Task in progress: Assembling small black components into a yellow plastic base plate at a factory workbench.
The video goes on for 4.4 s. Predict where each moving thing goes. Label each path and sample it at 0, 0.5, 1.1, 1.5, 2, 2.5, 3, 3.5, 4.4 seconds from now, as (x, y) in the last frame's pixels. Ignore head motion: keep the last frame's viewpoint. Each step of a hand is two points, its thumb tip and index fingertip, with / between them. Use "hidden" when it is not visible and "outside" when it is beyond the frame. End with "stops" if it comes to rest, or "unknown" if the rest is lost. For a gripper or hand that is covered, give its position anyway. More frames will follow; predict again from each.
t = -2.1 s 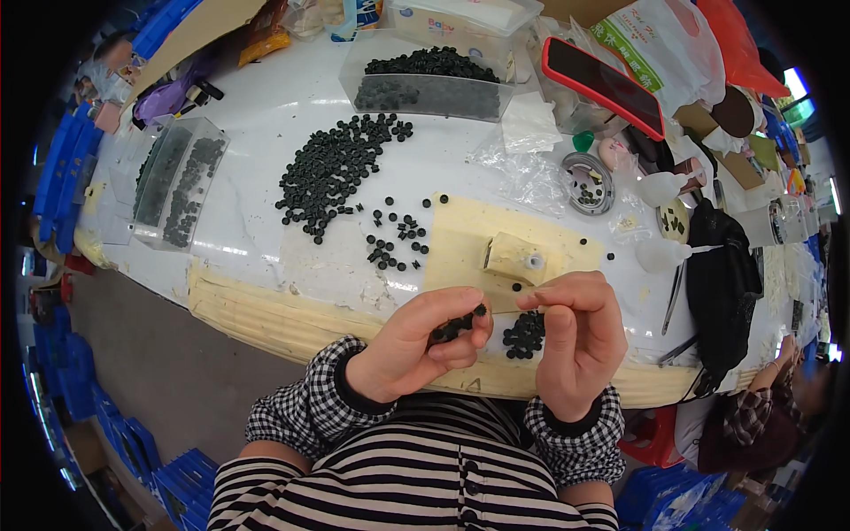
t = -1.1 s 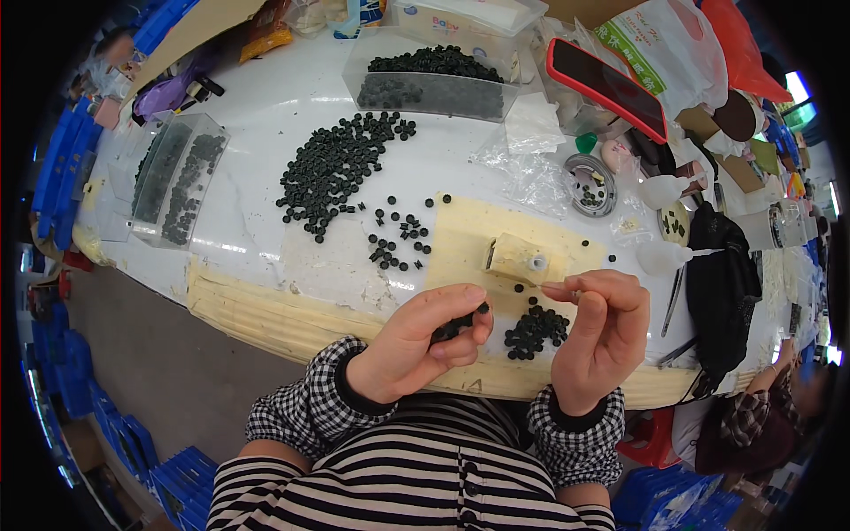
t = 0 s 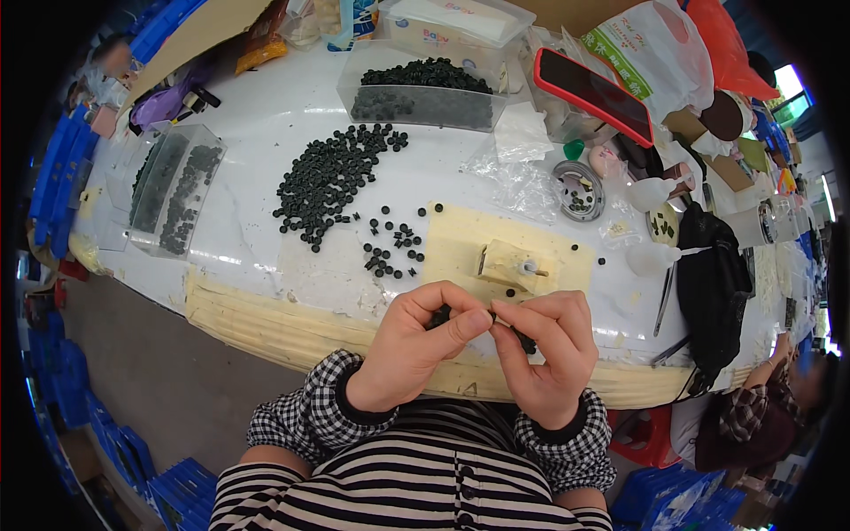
handful of small black components: (438, 317) (419, 331) (419, 323) (416, 327) (415, 322) stops
left hand: (478, 317)/(485, 310) (480, 326)/(484, 298) (479, 323)/(481, 300) (476, 319)/(480, 296) (475, 318)/(476, 300) stops

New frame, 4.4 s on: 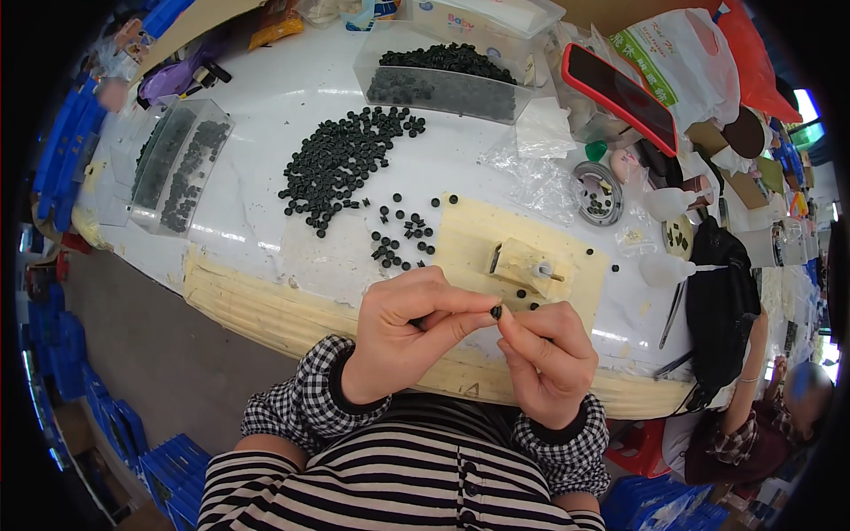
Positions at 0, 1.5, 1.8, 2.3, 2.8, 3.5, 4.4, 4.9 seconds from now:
thin needle applicator with tan handle: (555, 276) (555, 276) (555, 276) (589, 318) (566, 325) (539, 331) (574, 272) (557, 266)
handful of small black components: (416, 321) (364, 287) (429, 319) (436, 318) (443, 316) hidden (437, 307) (428, 309)
left hand: (482, 323)/(488, 301) (381, 240)/(420, 234) (434, 272)/(470, 282) (462, 291)/(499, 288) (468, 316)/(491, 300) (461, 311)/(490, 318) (468, 309)/(491, 293) (483, 315)/(491, 284)
right hand: (496, 340)/(497, 314) (580, 317)/(595, 288) (567, 290)/(578, 272) (584, 319)/(597, 304) (568, 327)/(574, 313) (541, 330)/(545, 317) (575, 278)/(586, 270) (508, 333)/(515, 301)

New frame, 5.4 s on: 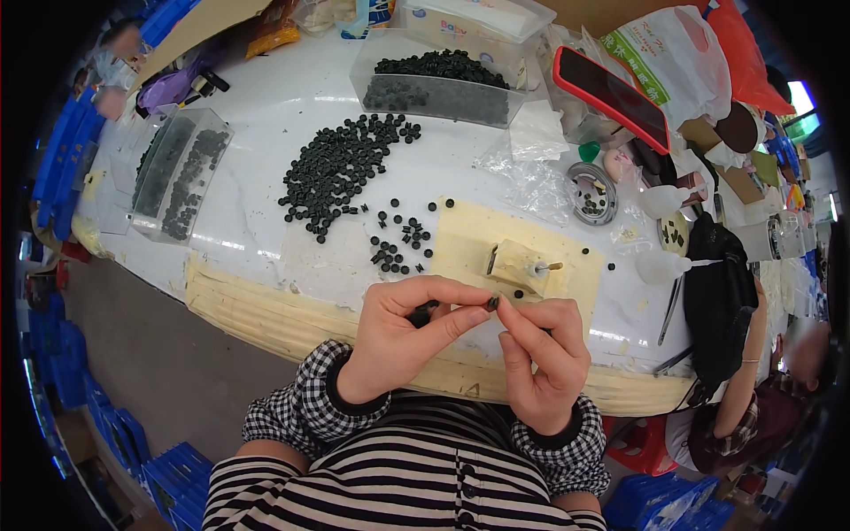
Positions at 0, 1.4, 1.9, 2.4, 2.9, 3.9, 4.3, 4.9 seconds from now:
small round black component: (493, 303) (487, 308) (487, 309) (487, 310) (490, 312) (488, 316) (488, 317) (450, 210)
handful of small black components: (421, 315) (420, 309) (421, 310) (420, 310) (422, 312) (417, 316) (418, 315) (394, 301)
left hand: (479, 317)/(484, 299) (478, 318)/(482, 302) (478, 319)/(480, 305) (476, 321)/(480, 305) (478, 323)/(483, 307) (477, 326)/(485, 308) (475, 327)/(484, 309) (405, 268)/(426, 254)
right hand: (497, 333)/(499, 302) (492, 342)/(490, 311) (494, 344)/(489, 312) (494, 345)/(490, 313) (496, 343)/(493, 315) (493, 346)/(490, 316) (495, 345)/(488, 315) (560, 325)/(563, 309)

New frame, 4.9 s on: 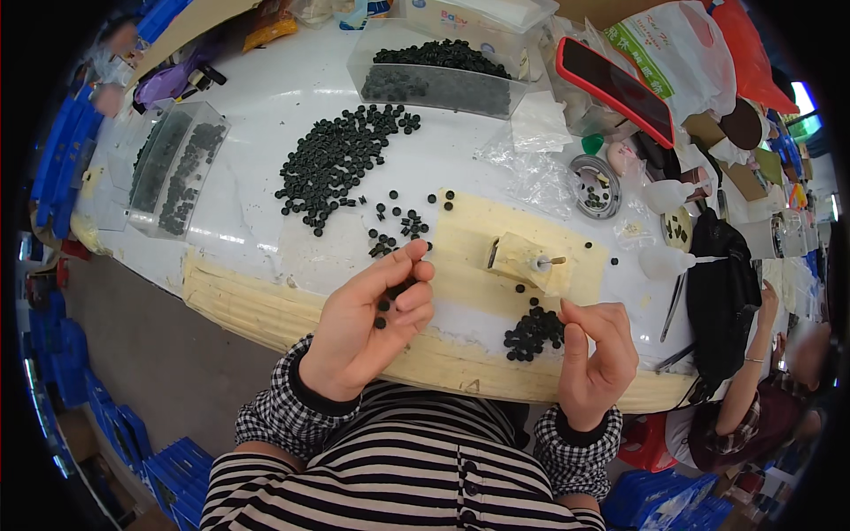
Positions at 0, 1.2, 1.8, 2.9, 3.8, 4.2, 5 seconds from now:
thin needle applicator with tan handle: (555, 260) (557, 262) (544, 314) (531, 317) (554, 255) stops
small round black component: hidden (473, 293) (483, 308) (480, 323) (500, 306) (509, 298) (494, 288)
handful of small black components: (393, 295) (429, 328) hidden hidden hidden (430, 318) (418, 304)
left hand: (405, 261)/(426, 246) (457, 282)/(490, 277) (464, 291)/(492, 302) (467, 292)/(490, 325) (477, 287)/(494, 311) (491, 318)/(499, 293) (480, 301)/(485, 280)
right hand: (563, 321)/(566, 304) (562, 271)/(568, 251) (551, 311)/(554, 301) (551, 310)/(549, 302) (493, 323)/(502, 303) (509, 309)/(522, 291) (496, 323)/(500, 291)

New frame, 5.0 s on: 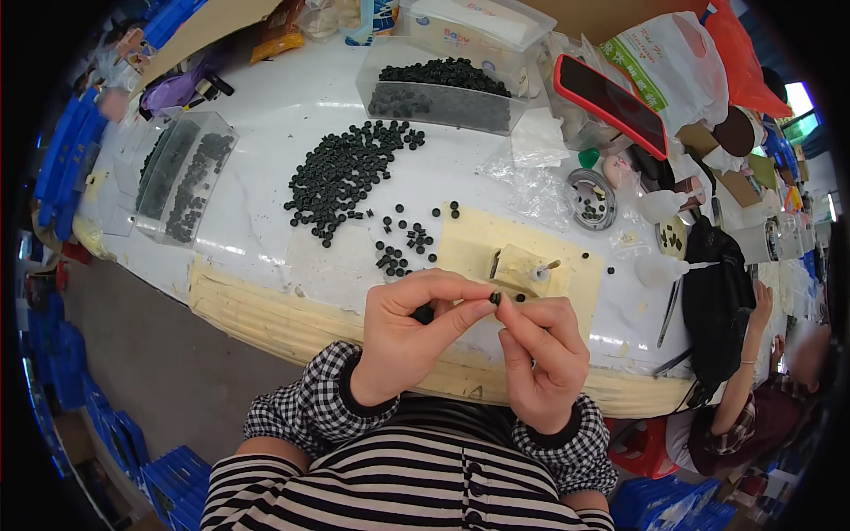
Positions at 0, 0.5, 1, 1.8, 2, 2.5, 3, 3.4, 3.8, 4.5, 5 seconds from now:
small round black component: (495, 297) (494, 301) (495, 304) (492, 308) (495, 309) (489, 314) (489, 312) (489, 312) (489, 307) hidden hidden
handful of small black components: (424, 313) (423, 312) (423, 312) (420, 314) (422, 317) (417, 317) (417, 317) (416, 317) (418, 313) (401, 308) (431, 333)
left hand: (482, 310)/(487, 290) (479, 311)/(486, 293) (482, 315)/(486, 299) (479, 319)/(486, 301) (481, 319)/(489, 300) (475, 321)/(485, 304) (473, 323)/(480, 307) (473, 320)/(482, 304) (475, 316)/(480, 300) (392, 251)/(420, 258) (424, 279)/(455, 291)
right hand: (498, 331)/(501, 300) (497, 334)/(498, 302) (499, 334)/(499, 304) (496, 336)/(496, 307) (499, 336)/(498, 310) (495, 342)/(491, 315) (493, 341)/(489, 314) (493, 340)/(489, 314) (496, 334)/(492, 307) (506, 368)/(539, 325) (499, 339)/(519, 302)

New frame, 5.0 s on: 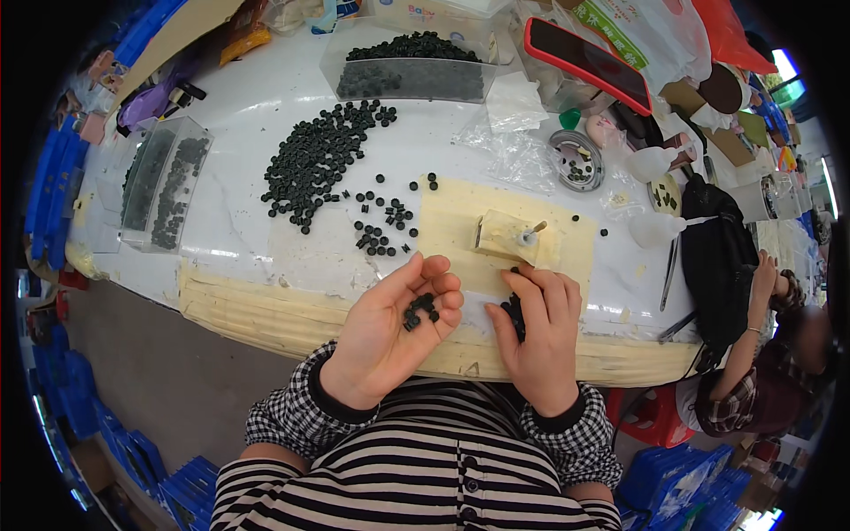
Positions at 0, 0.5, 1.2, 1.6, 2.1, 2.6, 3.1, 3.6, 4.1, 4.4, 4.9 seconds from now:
handful of small black components: (420, 311) (416, 314) (421, 318) (418, 319) (430, 318) (443, 317) (438, 313) (433, 309) (445, 295) (437, 290) (437, 285)
small bunch of black components: (515, 311) (515, 313) (521, 318) (516, 310) (476, 337) (443, 317) (438, 313) (433, 309) (445, 295) (437, 290) (437, 285)
small round black component: hidden hidden hidden hidden hidden (496, 296) (486, 301) (493, 296) (492, 286) (492, 281) (484, 277)
left hand: (408, 256)/(441, 265) (404, 259)/(446, 265) (408, 264)/(448, 271) (409, 263)/(449, 270) (448, 276)/(489, 288) (456, 275)/(486, 283) (470, 293)/(490, 298) (443, 259)/(475, 277) (483, 290)/(497, 274) (473, 285)/(493, 270) (467, 278)/(490, 261)
right hand: (494, 313)/(510, 272) (497, 312)/(513, 278) (485, 311)/(506, 313) (490, 294)/(511, 302) (453, 316)/(469, 309) (495, 309)/(499, 285) (492, 311)/(492, 282) (503, 304)/(508, 286) (510, 296)/(508, 278) (508, 294)/(507, 267) (529, 282)/(532, 258)

